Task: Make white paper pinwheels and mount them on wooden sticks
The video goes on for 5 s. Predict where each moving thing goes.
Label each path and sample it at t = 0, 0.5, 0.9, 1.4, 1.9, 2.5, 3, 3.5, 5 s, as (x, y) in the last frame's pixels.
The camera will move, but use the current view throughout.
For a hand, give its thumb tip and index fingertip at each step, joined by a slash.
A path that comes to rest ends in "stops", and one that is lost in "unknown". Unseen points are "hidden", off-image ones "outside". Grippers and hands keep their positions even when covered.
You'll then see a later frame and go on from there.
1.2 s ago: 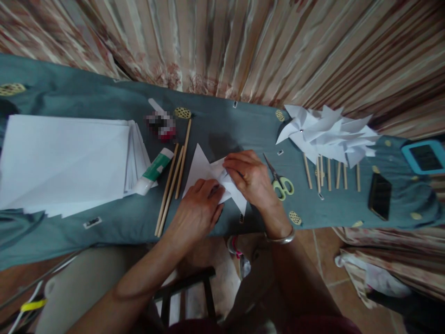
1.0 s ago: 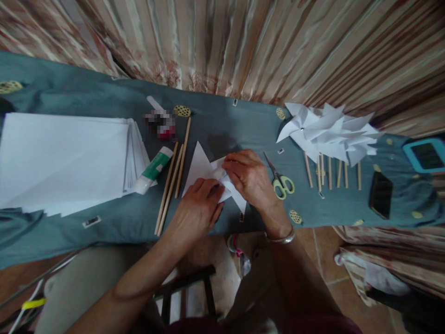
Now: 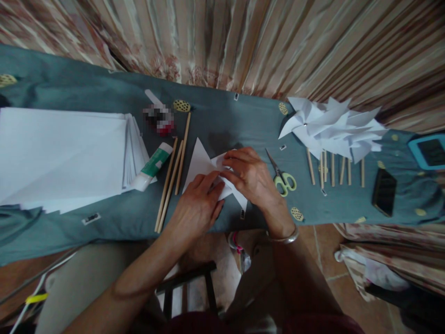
left hand: (221, 199)/(225, 188) (221, 199)/(225, 188) (220, 199)/(224, 186) (220, 199)/(224, 186) (220, 199)/(224, 188) (221, 199)/(226, 184) (221, 198)/(222, 181) (221, 199)/(221, 182) (190, 192)/(193, 173)
right hand: (221, 170)/(219, 169) (220, 165)/(218, 154) (230, 160)/(219, 152) (230, 161)/(220, 162) (224, 161)/(217, 163) (222, 170)/(217, 170) (226, 171)/(218, 167) (226, 170)/(219, 167) (219, 170)/(217, 165)

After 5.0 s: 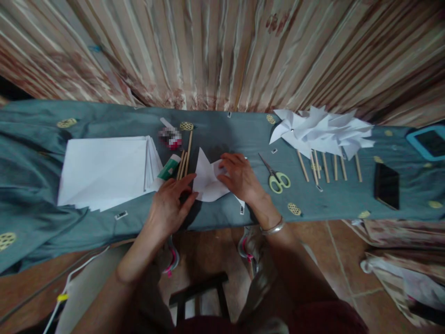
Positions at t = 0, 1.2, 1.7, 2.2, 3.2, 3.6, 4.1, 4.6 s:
left hand: (196, 191)/(197, 176) (213, 175)/(215, 175) (212, 174)/(216, 169) (213, 175)/(218, 166) (213, 175)/(215, 156) (214, 175)/(216, 157) (213, 168)/(213, 153) (208, 173)/(196, 143)
right hand: (220, 173)/(217, 169) (221, 175)/(218, 170) (224, 165)/(217, 169) (224, 166)/(218, 170) (223, 171)/(231, 149) (222, 174)/(229, 151) (221, 173)/(229, 146) (220, 174)/(228, 144)

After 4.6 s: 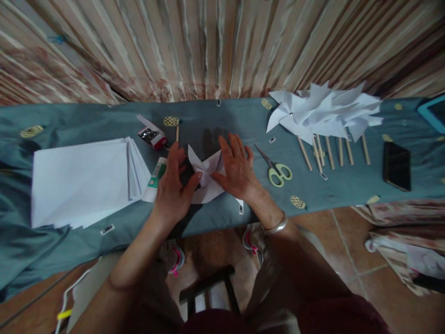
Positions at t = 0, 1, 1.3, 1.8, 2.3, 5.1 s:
left hand: (199, 173)/(181, 141) (198, 176)/(171, 148) (200, 178)/(174, 149) (207, 181)/(184, 143) (217, 176)/(189, 136) unknown
right hand: (214, 172)/(218, 138) (212, 173)/(219, 140) (215, 174)/(217, 139) (218, 174)/(219, 139) (220, 172)/(233, 134) (213, 177)/(216, 170)

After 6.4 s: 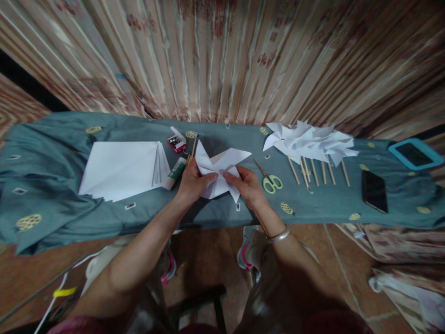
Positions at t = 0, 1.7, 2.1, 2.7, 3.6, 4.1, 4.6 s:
white paper pinwheel: (220, 173) (221, 171) (222, 173) (219, 171) (212, 164) (219, 171) (216, 175)
right hand: (223, 173)/(223, 174) (224, 164)/(224, 167) (224, 165)/(224, 169) (230, 163)/(229, 159) (233, 162)/(233, 158) (221, 173)/(227, 160) (221, 172)/(225, 162)

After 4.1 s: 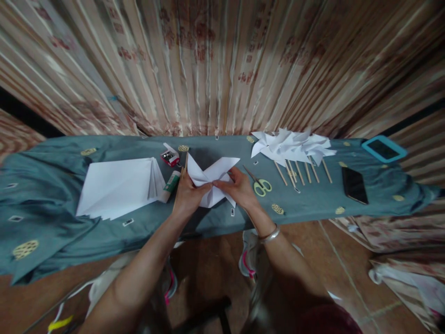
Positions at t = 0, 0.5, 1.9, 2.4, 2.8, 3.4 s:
white paper pinwheel: (212, 181) (209, 185) (66, 172) (77, 170) (86, 169) (134, 164)
right hand: (214, 183)/(218, 170) (213, 182)/(217, 173) (168, 166)/(172, 162) (167, 162)/(171, 165) (174, 156)/(173, 158) (210, 180)/(208, 182)

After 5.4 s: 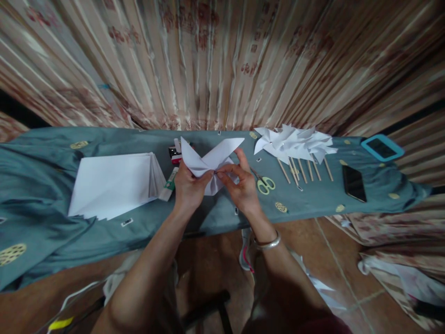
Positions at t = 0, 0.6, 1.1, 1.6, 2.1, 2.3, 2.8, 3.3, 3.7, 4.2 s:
left hand: (212, 171)/(199, 158) (211, 172)/(199, 156) (211, 173)/(198, 156) (212, 174)/(199, 157) (213, 176)/(206, 164) (214, 176)/(206, 165) (214, 178)/(207, 168) (214, 179)/(209, 173) stops
right hand: (220, 173)/(217, 173) (219, 174)/(217, 174) (218, 174)/(217, 176) (217, 175)/(217, 176) (217, 176)/(216, 177) (217, 176)/(216, 177) (216, 177)/(229, 151) stops

